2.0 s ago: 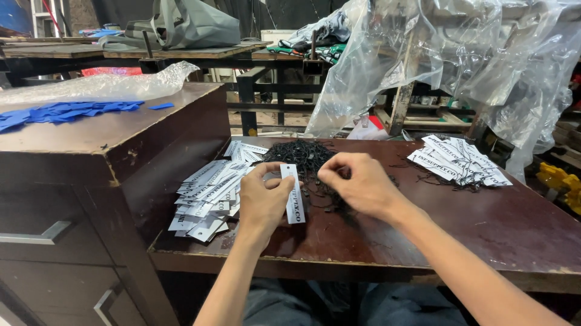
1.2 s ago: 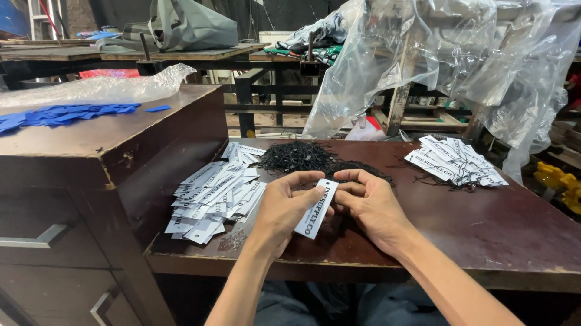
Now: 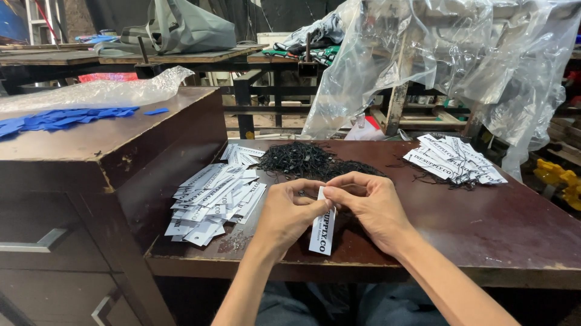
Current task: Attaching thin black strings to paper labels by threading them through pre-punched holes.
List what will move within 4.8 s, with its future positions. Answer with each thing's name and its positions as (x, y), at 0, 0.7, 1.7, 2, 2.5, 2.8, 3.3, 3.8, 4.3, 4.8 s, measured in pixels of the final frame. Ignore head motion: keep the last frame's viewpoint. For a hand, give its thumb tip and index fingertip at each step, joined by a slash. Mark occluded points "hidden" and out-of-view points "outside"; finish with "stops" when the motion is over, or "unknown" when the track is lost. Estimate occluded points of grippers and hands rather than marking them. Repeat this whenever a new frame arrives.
white printed paper label: (323, 221) (321, 208) (292, 189) (288, 187) (302, 186) (318, 193) (340, 184) (444, 141) hidden hidden
thin black string: (323, 192) (313, 183) (272, 177) (266, 176) (282, 170) (302, 174) hidden hidden hidden hidden
left hand: (328, 207)/(326, 190) (314, 191)/(308, 181) (279, 179)/(271, 169) (273, 180)/(263, 168) (287, 173)/(282, 164) (308, 177)/(304, 164) (306, 177)/(295, 168) (292, 184)/(293, 181) (254, 165)/(262, 161) (223, 174)/(222, 170)
right hand: (323, 191)/(324, 186) (321, 179)/(322, 180) (354, 193)/(353, 184) (363, 194)/(362, 187) (352, 196)/(347, 192) (326, 198)/(322, 190) (350, 191)/(344, 189) (451, 143)/(456, 146) (391, 173)/(392, 167) (393, 188)/(389, 184)

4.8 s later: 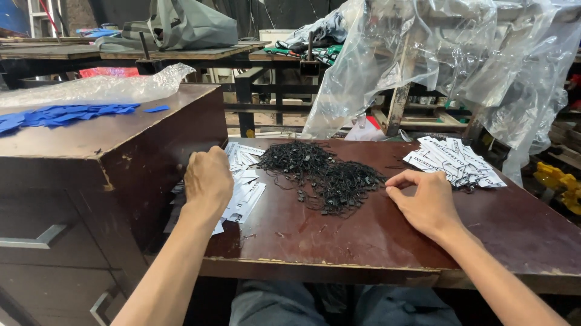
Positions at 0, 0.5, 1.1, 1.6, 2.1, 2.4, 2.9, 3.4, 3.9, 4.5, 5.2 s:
white printed paper label: hidden hidden hidden hidden hidden (268, 171) (273, 183) (268, 191) (265, 191) (264, 192) (268, 189)
left hand: (223, 174)/(222, 169) (221, 174)/(217, 170) (207, 167)/(211, 172) (216, 163)/(224, 163) (257, 168)/(268, 171) (277, 176)/(218, 160) (282, 168)/(277, 164) (272, 169)/(274, 170) (262, 167)/(270, 171) (263, 170)/(267, 172) (268, 175)/(272, 166)
right hand: (392, 191)/(389, 187) (394, 190)/(389, 188) (394, 190)/(391, 188) (364, 187)/(365, 180) (355, 182)/(349, 172) (336, 194)/(337, 183) (341, 187)/(326, 190) (323, 186)/(315, 183) (301, 196)/(300, 198) (359, 186)/(359, 185) (292, 180)/(289, 181)

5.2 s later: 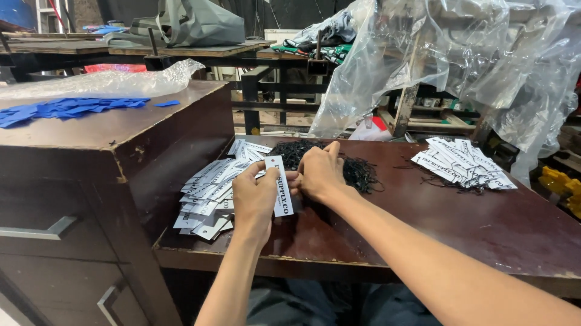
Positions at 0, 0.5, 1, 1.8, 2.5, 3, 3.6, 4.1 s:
left hand: (279, 172)/(283, 163) (283, 169)/(284, 161) (284, 167)/(284, 161) (276, 173)/(268, 157) (272, 177)/(269, 155) (276, 179)/(275, 160) stops
right hand: (300, 178)/(297, 179) (312, 163)/(312, 167) (325, 169)/(322, 170) (309, 194)/(311, 195) (298, 184)/(304, 189) (308, 177)/(307, 186) (306, 179)/(308, 186) (307, 180)/(313, 192)

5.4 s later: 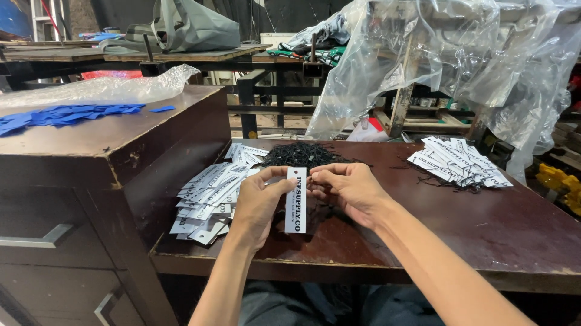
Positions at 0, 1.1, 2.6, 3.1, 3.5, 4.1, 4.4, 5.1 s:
white printed paper label: (296, 199) (296, 205) (310, 209) (306, 189) (291, 176) (287, 171) (287, 171) (309, 171)
thin black string: (310, 184) (307, 176) (298, 186) (291, 175) (270, 166) (262, 162) (265, 163) (294, 199)
left hand: (294, 180)/(295, 170) (301, 180)/(302, 168) (299, 185)/(293, 183) (286, 180)/(286, 176) (269, 168)/(267, 167) (261, 166)/(257, 162) (263, 162)/(260, 159) (295, 156)/(293, 149)
right hand: (312, 176)/(311, 173) (305, 175)/(302, 171) (298, 186)/(294, 174) (302, 176)/(293, 171) (327, 167)/(318, 163) (363, 188)/(354, 184) (367, 201)/(357, 198) (319, 180)/(319, 179)

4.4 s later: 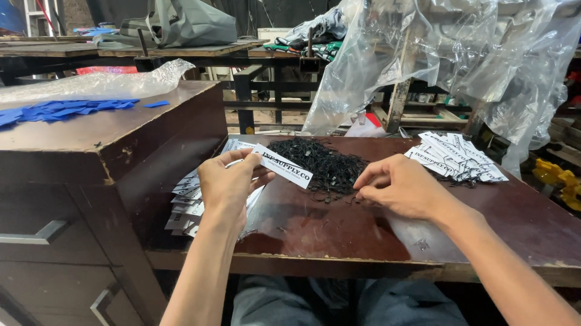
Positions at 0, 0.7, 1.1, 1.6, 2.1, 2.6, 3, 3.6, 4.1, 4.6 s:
white printed paper label: (283, 166) (305, 166) (307, 163) (452, 134) hidden hidden hidden hidden hidden hidden
thin black string: (261, 158) (290, 194) (288, 194) hidden hidden hidden hidden hidden hidden hidden
left hand: (259, 157)/(256, 154) (291, 150)/(289, 144) (287, 151)/(285, 144) (284, 178)/(288, 179) (289, 180)/(292, 182) (201, 173)/(213, 176) (212, 170)/(215, 168) (203, 172)/(210, 172) (197, 167)/(207, 170) (198, 164)/(207, 174)
right hand: (363, 195)/(353, 193) (315, 174)/(315, 174) (329, 181)/(327, 183) (467, 149)/(471, 147) (462, 141)/(467, 148) (403, 191)/(401, 191) (365, 188)/(364, 185) (294, 181)/(295, 180) (298, 184)/(301, 182) (308, 178)/(312, 183)

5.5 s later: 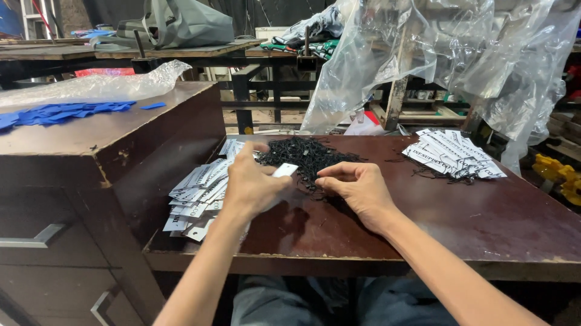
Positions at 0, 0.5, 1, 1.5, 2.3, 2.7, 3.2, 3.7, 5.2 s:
white printed paper label: (280, 176) (303, 185) (303, 197) (306, 202) (307, 202) (309, 203) (312, 208) (312, 204) (291, 185)
thin black string: (317, 188) (321, 184) (321, 183) (319, 179) (318, 177) (317, 175) (310, 180) (309, 178) (273, 169)
left hand: (295, 184)/(273, 154) (311, 168)/(312, 166) (310, 181)/(311, 165) (313, 186)/(314, 170) (312, 183)/(311, 169) (313, 184)/(312, 169) (321, 185)/(316, 173) (312, 183)/(308, 174) (281, 173)/(273, 160)
right hand: (318, 183)/(317, 174) (311, 183)/(311, 177) (306, 181)/(309, 180) (312, 179)/(308, 178) (315, 173)/(311, 179) (314, 179)/(305, 179) (312, 178)/(314, 185) (315, 176)/(308, 171) (317, 199)/(317, 197)

